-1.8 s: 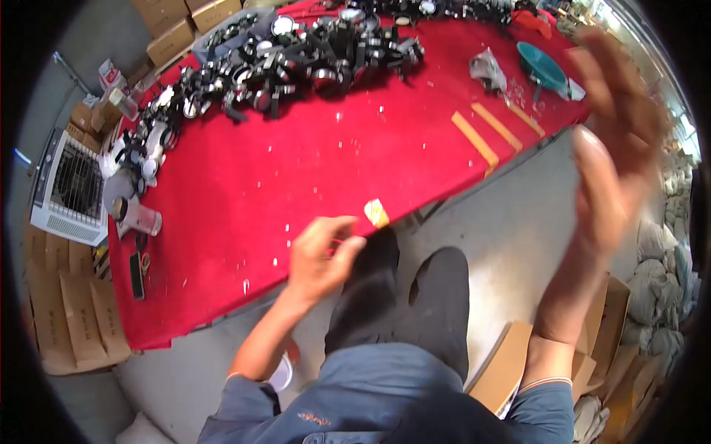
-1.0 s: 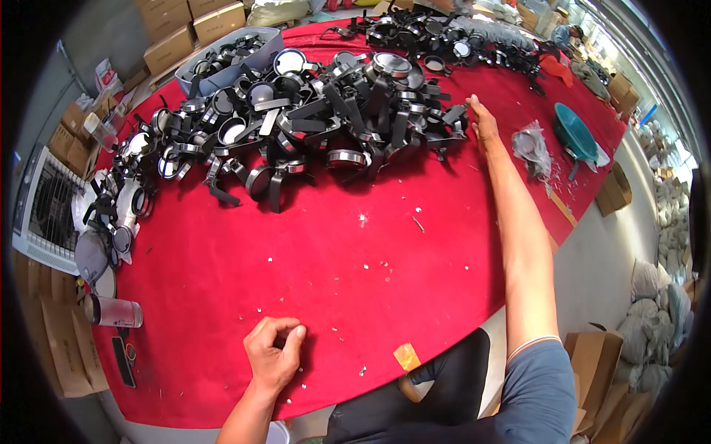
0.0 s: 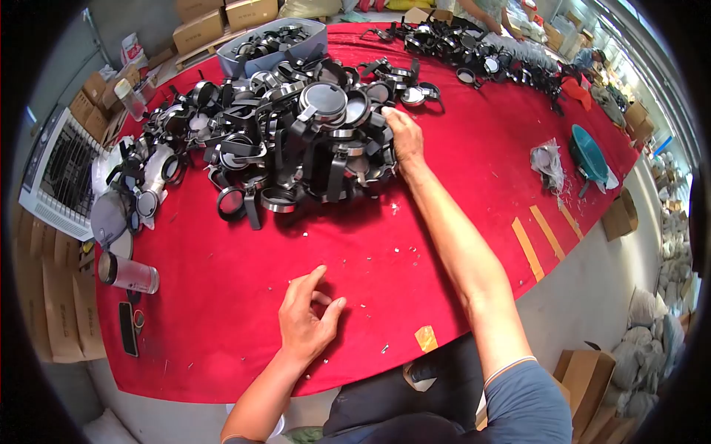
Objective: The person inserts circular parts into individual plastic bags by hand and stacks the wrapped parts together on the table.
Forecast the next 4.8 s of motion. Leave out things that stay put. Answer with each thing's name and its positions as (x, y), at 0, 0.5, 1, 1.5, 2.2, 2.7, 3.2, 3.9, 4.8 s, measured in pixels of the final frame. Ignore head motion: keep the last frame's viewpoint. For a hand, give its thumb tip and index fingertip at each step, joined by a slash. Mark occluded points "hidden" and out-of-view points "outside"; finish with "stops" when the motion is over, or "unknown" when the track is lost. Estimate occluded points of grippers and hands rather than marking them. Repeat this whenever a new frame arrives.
pile of black and silver lids: (302, 139) (238, 151) (250, 145) stops
thick stack of plastic bags: (156, 166) (156, 166) (156, 166) (152, 169) (156, 158) (139, 146) (130, 148) (232, 340) (234, 333)
left hand: (339, 301)/(322, 269) (336, 299)/(327, 280) (320, 300)/(311, 287) (165, 182)/(163, 179) (160, 170)/(158, 173) (132, 156)/(128, 150) (92, 206)/(84, 193) (220, 382)/(205, 381) (186, 358)/(174, 345)
right hand: (384, 108)/(387, 108) (305, 119)/(326, 121) (318, 198)/(349, 160) (318, 299)/(346, 254) (316, 300)/(345, 253) (317, 298)/(342, 253) (317, 297)/(342, 253) (365, 357)/(365, 335) (286, 361)/(276, 337)

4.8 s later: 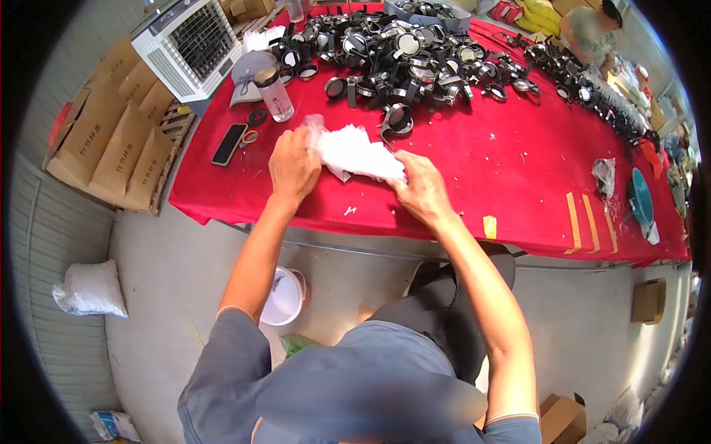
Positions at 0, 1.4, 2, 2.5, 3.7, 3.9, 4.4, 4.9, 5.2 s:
thick stack of plastic bags: (355, 153) (372, 173) (352, 143) (336, 144) (332, 152) (333, 151) (327, 154) (284, 144) (286, 149)
small crumpled white wad: hidden hidden hidden (289, 160) (282, 137) hidden hidden hidden hidden
left hand: (308, 148)/(305, 135) (346, 178)/(350, 171) (342, 176)/(331, 142) (305, 164)/(292, 148) (292, 134)/(288, 135) (313, 122)/(308, 116) (320, 156)/(308, 130) (271, 135)/(257, 126) (242, 130)/(235, 144)
right hand: (393, 180)/(400, 153) (417, 165)/(417, 169) (365, 263)/(366, 252) (369, 256)/(367, 242) (341, 192)/(345, 158) (341, 194)/(345, 161) (342, 196)/(348, 156) (379, 145)/(392, 134) (406, 137)/(406, 136)

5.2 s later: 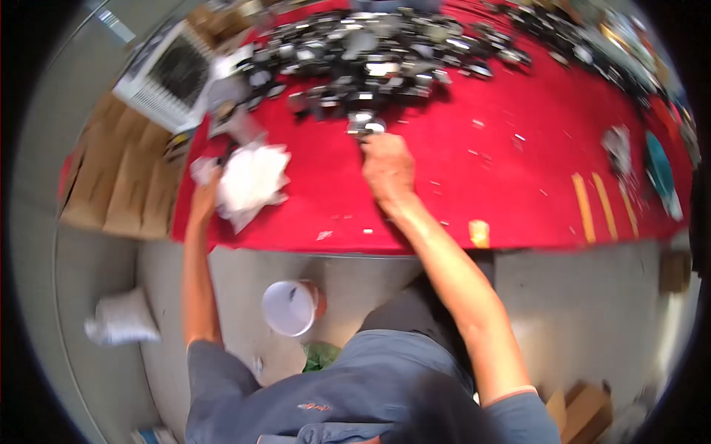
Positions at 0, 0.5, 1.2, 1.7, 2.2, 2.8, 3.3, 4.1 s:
round lid with black handle: (363, 122) (440, 158) (493, 204) (496, 210) (501, 214) (486, 199) (502, 209) (474, 232)
clear plastic bag: (203, 170) (193, 170) (458, 231) (460, 242) (430, 223) (441, 236) (445, 225) (473, 237)
left hand: (215, 168)/(216, 180) (214, 170)/(227, 159) (470, 285)/(460, 220) (408, 221)/(419, 230) (408, 215)/(409, 211) (416, 215)/(398, 195) (430, 215)/(426, 214) (451, 223)/(460, 222)
right hand: (369, 149)/(368, 148) (457, 188)/(449, 176) (451, 252)/(456, 235) (467, 248)/(463, 240) (473, 245)/(472, 242) (455, 238)/(453, 238) (500, 251)/(485, 243) (480, 264)/(498, 245)

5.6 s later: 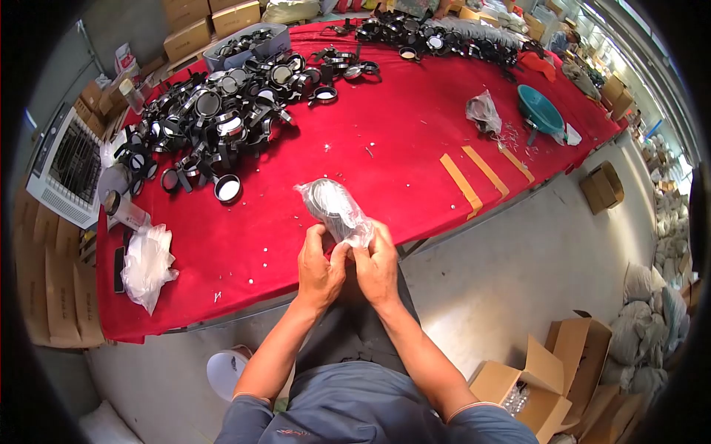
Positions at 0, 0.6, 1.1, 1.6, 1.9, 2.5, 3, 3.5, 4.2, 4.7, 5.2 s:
round lid with black handle: (331, 203) (401, 152) (477, 109) (482, 116) stops
round lid with black handle: hidden hidden hidden hidden (236, 121) (349, 148) (366, 168) (379, 169) (222, 223) (235, 251) (235, 241)
clear plastic bag: (334, 211) (401, 155) (477, 110) (483, 119) stops
clear plastic bag: hidden hidden hidden hidden hidden hidden hidden (123, 237) (203, 244) (229, 247) (234, 239)
left hand: (347, 243)/(332, 231) (369, 232)/(360, 196) (336, 212)/(327, 189) (335, 212)/(325, 191) (334, 217)/(325, 195) (174, 265)/(156, 259) (143, 262)/(137, 267) (147, 242)/(130, 250) (213, 219)/(217, 223) (241, 222)/(250, 222) (271, 250)/(282, 241)
right hand: (357, 238)/(358, 221) (415, 168)/(419, 156) (480, 113)/(491, 114) (392, 91)/(396, 78) (255, 110)/(266, 104) (365, 148)/(373, 138) (379, 183)/(378, 187) (385, 183)/(382, 187) (261, 241)/(263, 250) (266, 267)/(283, 266) (283, 253)/(277, 243)

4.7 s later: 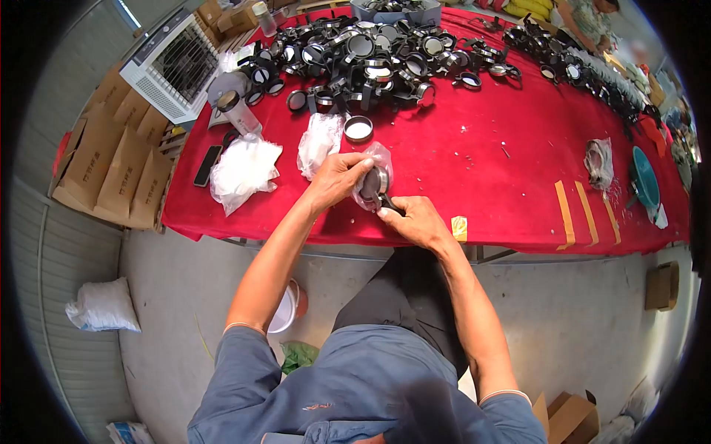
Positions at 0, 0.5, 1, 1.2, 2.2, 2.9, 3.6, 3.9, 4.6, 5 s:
round lid with black handle: (373, 182) (384, 172) (407, 158) (410, 153) (598, 151) (596, 161) stops
round lid with black handle: (358, 130) (358, 130) (358, 130) (358, 130) (358, 130) (358, 130) (379, 160) (387, 186) (372, 197) (368, 192)
clear plastic bag: (373, 175) (384, 170) (407, 164) (411, 159) (598, 151) (596, 164) stops
small crumpled white wad: hidden hidden hidden hidden hidden hidden hidden (363, 214) (373, 230) (365, 223)
left hand: (372, 162)/(378, 166) (396, 198)/(407, 194) (410, 202)/(403, 186) (421, 195)/(413, 184) (422, 212)/(417, 193) (325, 164)/(312, 142) (335, 165)/(323, 159) (381, 172)/(379, 155) (391, 203)/(375, 192) (386, 195)/(363, 199)
right hand: (381, 213)/(394, 218) (402, 206)/(399, 195) (418, 209)/(403, 183) (426, 205)/(417, 178) (587, 161)/(594, 167) (496, 129)/(492, 112) (377, 175)/(381, 170) (379, 195)/(387, 191) (390, 203)/(399, 181) (384, 237)/(397, 218)

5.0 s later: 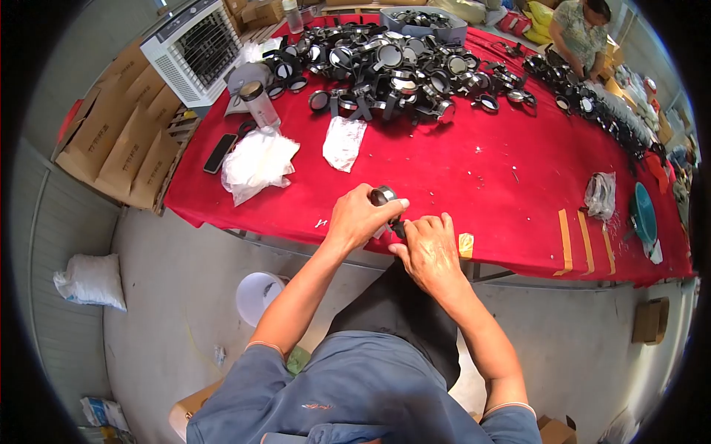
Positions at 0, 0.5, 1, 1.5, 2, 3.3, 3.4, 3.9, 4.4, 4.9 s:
round lid with black handle: (384, 200) (429, 213) (460, 199) (487, 198) (476, 196) (495, 208) (477, 224) (418, 244) (430, 221) (458, 203)
clear plastic bag: (343, 143) (346, 137) (382, 160) (425, 196) (417, 223) (430, 206) (434, 210) (435, 219) (432, 213) (446, 216)
small crumpled white wad: (379, 230) (365, 222) (349, 213) (371, 239) (361, 226) (402, 238) (407, 244) (403, 241) (405, 245) (408, 270)
left hand: (403, 204)/(379, 206) (353, 162)/(342, 152) (357, 172)/(364, 178) (379, 201)/(386, 202) (388, 193)/(400, 202) (423, 199)/(417, 200) (429, 204)/(424, 204) (432, 203)/(438, 196) (439, 216)/(445, 207) (431, 244)/(432, 227)
right hand: (396, 245)/(410, 229) (413, 249)/(421, 254) (426, 223)/(427, 216) (449, 220)/(448, 219) (446, 238)/(445, 231) (456, 238)/(463, 244) (453, 255)/(461, 263) (437, 275)/(444, 276) (434, 257)/(440, 259) (429, 245)/(432, 232)

